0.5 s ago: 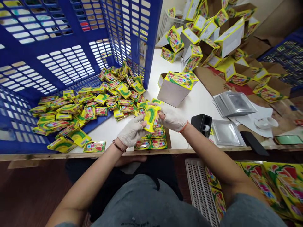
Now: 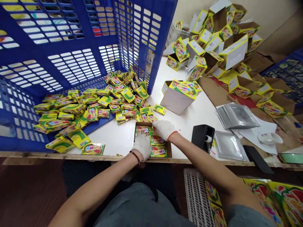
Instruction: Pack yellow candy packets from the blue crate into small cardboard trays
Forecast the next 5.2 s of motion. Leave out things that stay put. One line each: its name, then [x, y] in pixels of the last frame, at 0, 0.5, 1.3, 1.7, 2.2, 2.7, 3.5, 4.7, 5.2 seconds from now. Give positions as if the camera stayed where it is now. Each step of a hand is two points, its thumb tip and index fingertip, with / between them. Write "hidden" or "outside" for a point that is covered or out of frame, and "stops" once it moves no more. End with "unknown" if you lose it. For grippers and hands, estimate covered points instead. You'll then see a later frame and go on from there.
yellow candy packet: hidden hidden hidden [130, 112] [127, 123] [135, 133] [151, 138] [136, 128] [144, 140]
yellow candy packet: hidden hidden [149, 118] [143, 117] [149, 145] [145, 141] hidden hidden hidden
left hand: [151, 147]/[147, 134] [152, 146]/[150, 131] [148, 135]/[147, 133] [128, 109]/[129, 108] [127, 126]/[125, 120] [134, 135]/[135, 130] [149, 149]/[150, 148] [132, 127]/[131, 125] [96, 149]/[99, 147]
right hand: [158, 128]/[156, 127] [158, 132]/[155, 129] [154, 121]/[152, 121] [146, 118]/[143, 114] [156, 142]/[154, 139] [151, 141]/[146, 138] [159, 145]/[155, 139] [142, 135]/[142, 129] [146, 134]/[142, 133]

